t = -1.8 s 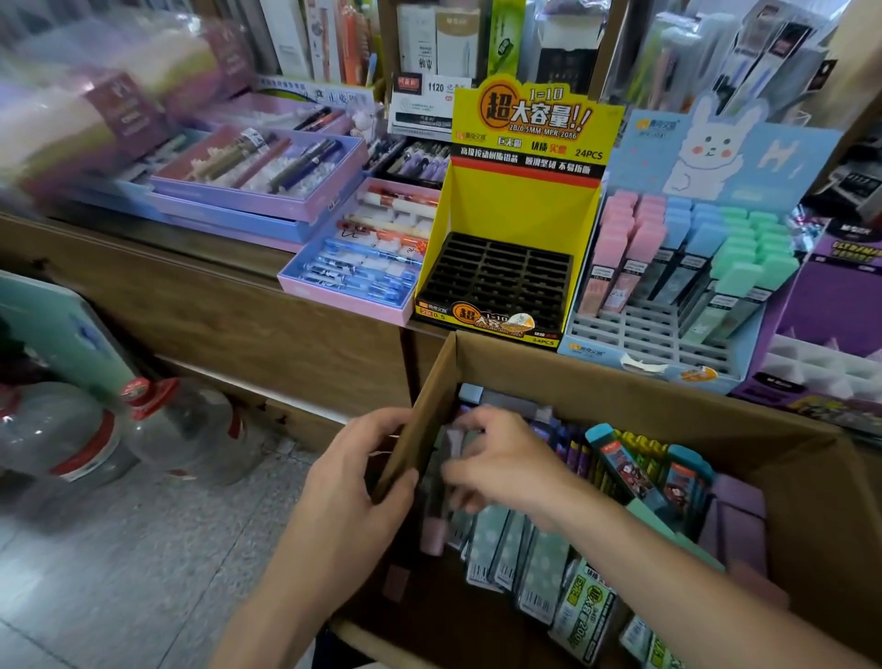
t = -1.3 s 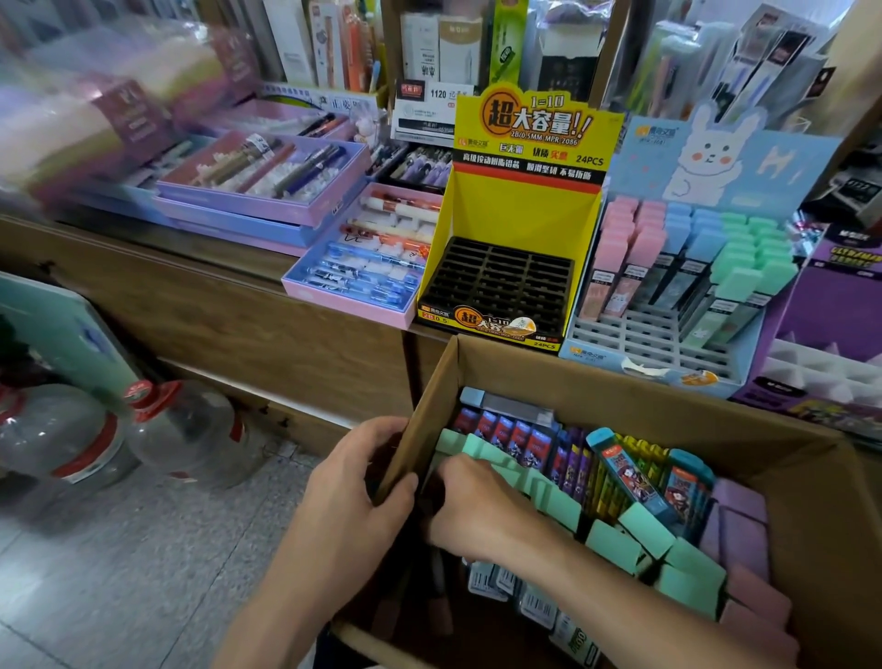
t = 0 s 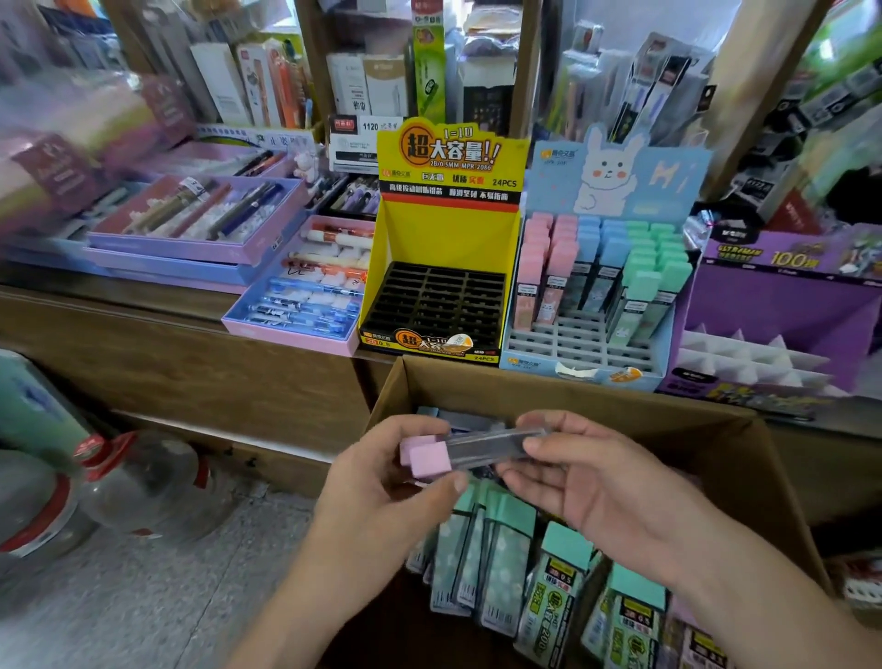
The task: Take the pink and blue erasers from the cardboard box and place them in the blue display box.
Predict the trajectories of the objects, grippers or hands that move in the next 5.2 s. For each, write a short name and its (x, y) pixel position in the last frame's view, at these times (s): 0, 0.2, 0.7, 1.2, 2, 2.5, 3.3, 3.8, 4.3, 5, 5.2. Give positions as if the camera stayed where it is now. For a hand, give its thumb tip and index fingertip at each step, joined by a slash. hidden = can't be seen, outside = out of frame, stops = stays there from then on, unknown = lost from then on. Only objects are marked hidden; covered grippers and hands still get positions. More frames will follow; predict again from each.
pink-capped slim case: (469, 450) (460, 452) (401, 446) (384, 442) (431, 441) (438, 374) (430, 369) (429, 372) (439, 374) (458, 388) (468, 377)
pink-capped slim case: (452, 440) (453, 435) (413, 437) (396, 437) (451, 429) (466, 364) (441, 353) (439, 353) (416, 359) (421, 373) (420, 370)
blue-capped slim case: (462, 419) (462, 419) (462, 419) (459, 427) (561, 456) (641, 373) (603, 273) (581, 276) stops
left hand: (467, 481)/(454, 434) (469, 476)/(460, 439) (421, 441)/(427, 451) (412, 451)/(418, 463) (454, 454)/(468, 454) (459, 392)/(468, 396) (442, 375)/(444, 400) (431, 383)/(452, 394) (440, 382)/(447, 403) (455, 393)/(466, 384) (440, 377)/(465, 377)
right hand: (523, 453)/(510, 427) (504, 485)/(471, 472) (502, 452)/(488, 449) (477, 445)/(473, 425) (543, 482)/(553, 392) (662, 337)/(648, 351) (620, 236)/(618, 232) (603, 245)/(596, 240) (599, 246)/(595, 234) (479, 350)/(474, 348) (499, 332)/(494, 330)

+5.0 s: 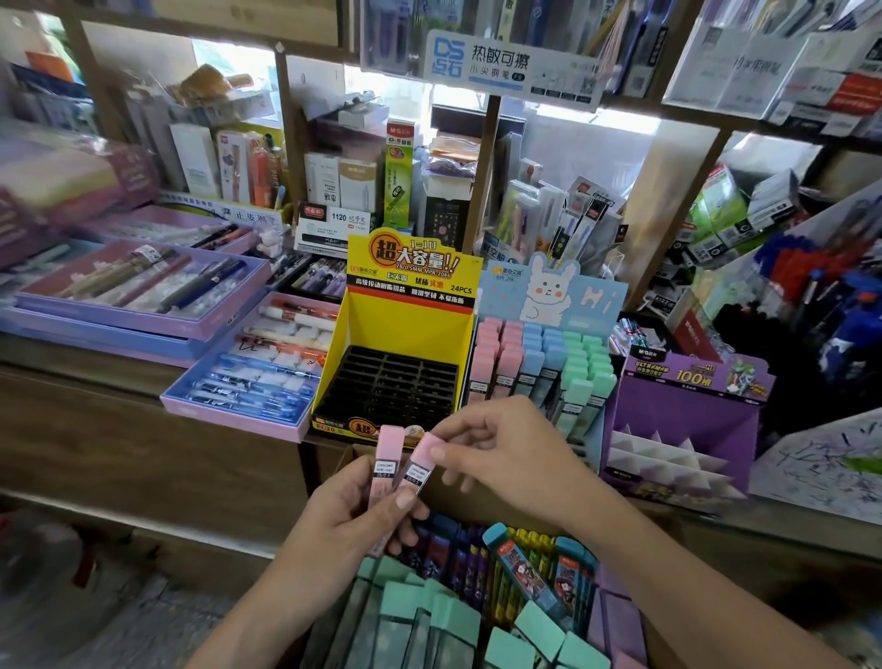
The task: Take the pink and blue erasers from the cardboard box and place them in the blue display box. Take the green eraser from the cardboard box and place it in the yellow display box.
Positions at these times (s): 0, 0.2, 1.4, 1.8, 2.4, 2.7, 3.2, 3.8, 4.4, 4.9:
pink-capped slim case: (411, 483) (421, 472) (503, 394) stops
pink-capped slim case: (382, 479) (382, 477) (379, 481) (379, 480) (384, 473) (429, 441) (473, 386) (470, 396) stops
left hand: (409, 492)/(419, 480) (395, 474)/(419, 473) (391, 474)/(411, 482) (391, 476)/(410, 482) (392, 464)/(413, 469) (437, 440)/(455, 422) (472, 387)/(485, 375) (467, 398)/(466, 395) (453, 418)/(449, 398) (419, 641)/(409, 578)
right hand: (434, 447)/(429, 445) (454, 432)/(449, 429) (523, 369)/(522, 359) (516, 372)/(505, 354) (559, 538)/(552, 529) (555, 597)/(555, 583) (561, 594)/(559, 581) (560, 595)/(558, 579) (559, 590)/(559, 578) outside/(522, 623)

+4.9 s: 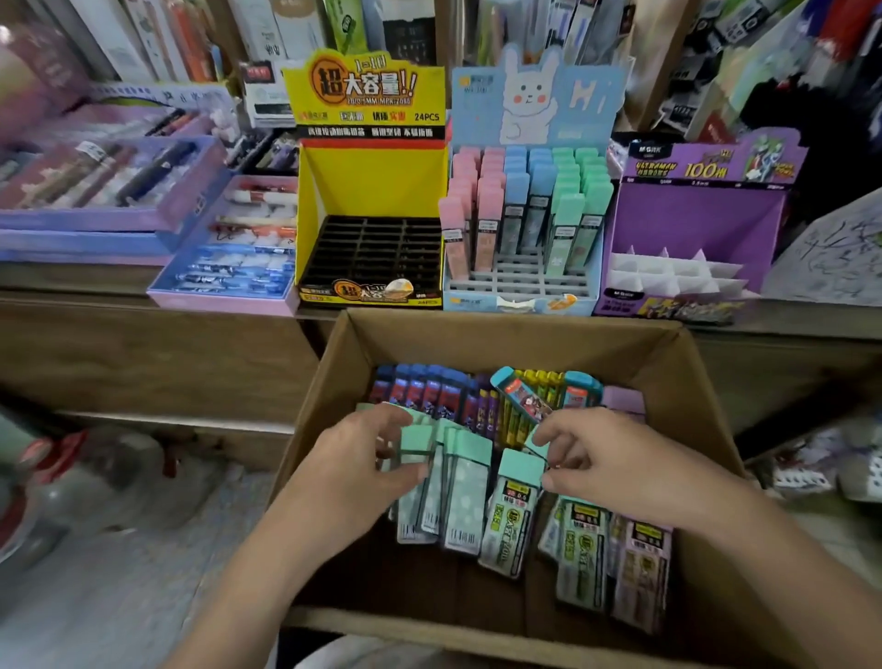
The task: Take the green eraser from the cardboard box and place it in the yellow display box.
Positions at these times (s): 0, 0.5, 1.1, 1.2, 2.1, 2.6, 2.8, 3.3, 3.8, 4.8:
green-capped wide case: (467, 492) (465, 493) (458, 500) (458, 499) (452, 493) (453, 456) (462, 427) (418, 367) (353, 306) (292, 151)
green-capped wide case: (449, 483) (449, 483) (436, 494) (437, 494) (438, 481) (436, 446) (443, 419) (404, 373) (362, 322) (309, 332)
green-capped wide case: (436, 480) (436, 480) (428, 492) (428, 492) (429, 477) (427, 443) (433, 417) (394, 370) (343, 321) (284, 334)
green-capped wide case: (413, 483) (415, 485) (413, 493) (413, 493) (416, 486) (417, 451) (423, 426) (381, 382) (324, 332) (269, 347)
green-capped wide case: hidden hidden hidden hidden hidden hidden hidden (360, 354) (294, 302) (228, 328)
left hand: (429, 462)/(415, 416) (421, 497)/(402, 445) (435, 503)/(429, 480) (435, 504)/(425, 473) (447, 489)/(456, 452) (448, 446)/(458, 418) (458, 424)/(460, 422) (423, 392)/(442, 380) (364, 320)/(375, 296) (299, 333)/(309, 322)
right hand: (535, 479)/(527, 441) (464, 485)/(462, 411) (451, 492)/(438, 406) (451, 495)/(440, 406) (445, 495)/(443, 419) (462, 455)/(447, 415) (472, 427)/(452, 386) (428, 357)/(421, 310) (379, 308)/(384, 245) (326, 126)/(323, 129)

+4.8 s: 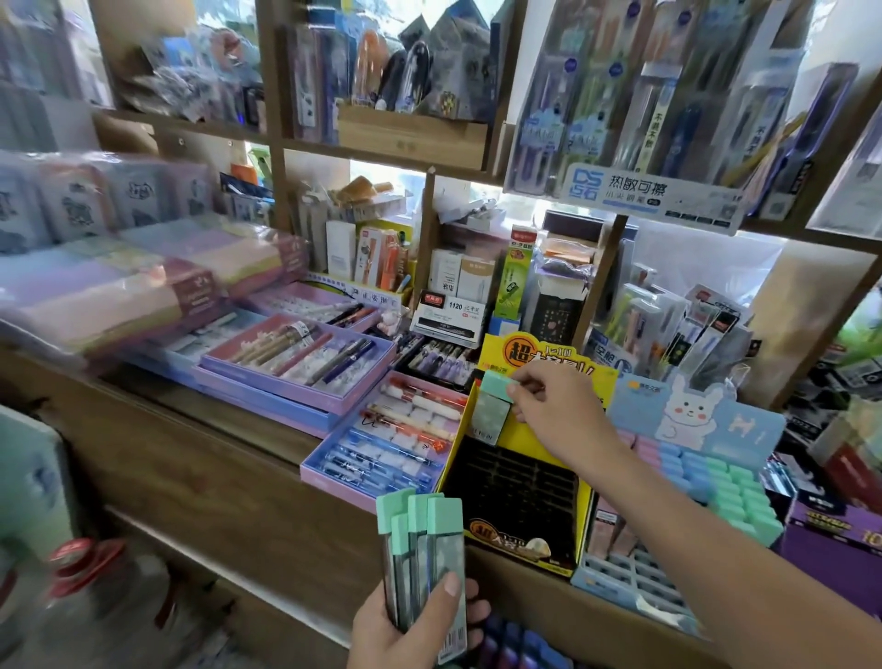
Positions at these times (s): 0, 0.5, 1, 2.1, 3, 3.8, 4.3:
green-capped wide case: (446, 572) (449, 568) (451, 569) (498, 530) (489, 423) (492, 426) (505, 408)
green-capped wide case: (422, 566) (424, 560) (425, 560) (450, 572) (437, 570) (452, 571) (459, 570)
left hand: (465, 595)/(455, 566) (477, 592)/(461, 570) (473, 577)/(457, 562) (456, 577)/(457, 553) (449, 571)/(466, 580) (456, 563)/(461, 566) (468, 587)/(455, 564)
right hand: (511, 385)/(505, 384) (504, 391)/(497, 389) (509, 398)/(498, 390) (485, 472)/(486, 461) (502, 408)/(500, 403) (514, 409)/(500, 396) (442, 518)/(439, 500)

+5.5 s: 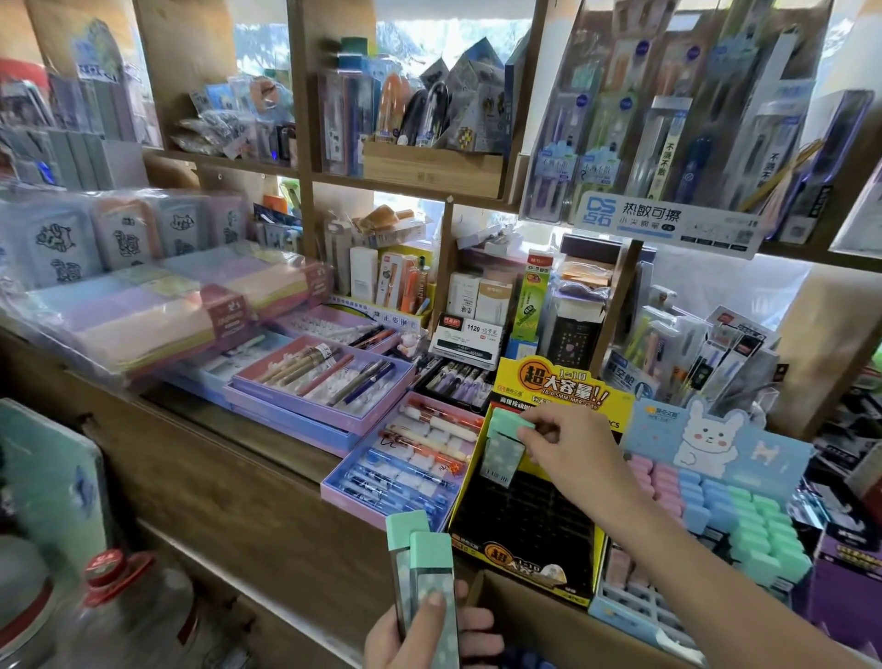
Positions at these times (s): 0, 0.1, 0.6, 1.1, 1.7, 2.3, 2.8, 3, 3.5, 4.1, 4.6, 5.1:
green-capped wide case: (434, 603) (434, 605) (433, 607) (448, 606) (479, 570) (502, 455) (494, 465) (494, 466) (499, 449) stops
green-capped wide case: (404, 572) (403, 573) (403, 573) (411, 576) (423, 585) (429, 590) (430, 592) (432, 591) (438, 595) (494, 565) (514, 462) (490, 468)
left hand: (449, 591)/(475, 608) (449, 589)/(476, 606) (451, 587)/(477, 607) (455, 587)/(460, 568) (445, 574)/(464, 573) (442, 586)/(477, 612) (446, 585)/(478, 611) (447, 583)/(483, 610) (447, 584)/(473, 581) (495, 641)/(500, 620) outside/(524, 649) (501, 665)/(515, 648)
right hand: (522, 426)/(518, 413) (517, 429)/(513, 414) (518, 439)/(507, 429) (495, 475)/(486, 469) (485, 513)/(485, 504) (520, 438)/(518, 430) (512, 445)/(505, 435) (512, 442)/(504, 434) (502, 496)/(497, 496) (504, 506)/(505, 501) (533, 437)/(536, 432) (505, 444)/(503, 434)

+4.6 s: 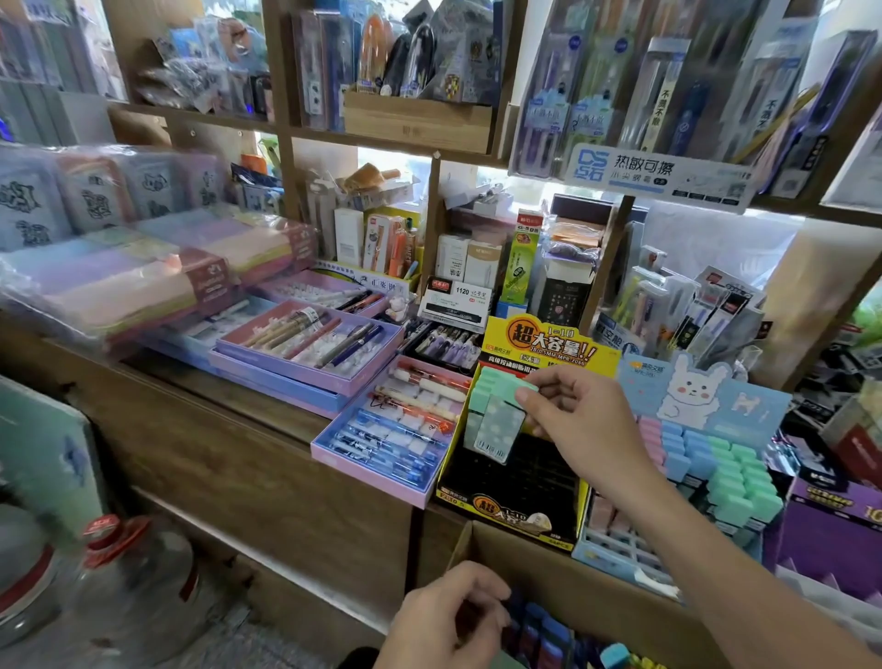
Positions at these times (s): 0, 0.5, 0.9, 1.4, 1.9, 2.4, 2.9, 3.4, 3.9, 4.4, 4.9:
green-capped wide case: (502, 418) (478, 425) stops
bunch of green-capped wide cases: hidden hidden hidden outside outside outside outside outside outside (540, 625) (427, 535)
left hand: (499, 612)/(510, 589) (487, 603)/(501, 588) (487, 607)/(504, 587) (489, 612)/(507, 595) outside/(527, 619) outside outside outside outside (567, 633)/(557, 590) (445, 533)/(456, 526)
right hand: (520, 392)/(523, 387) (493, 401)/(491, 391) (497, 411)/(492, 400) (511, 432)/(499, 412) outside/(613, 649) outside outside outside outside (545, 608)/(528, 594) (541, 493)/(538, 492)

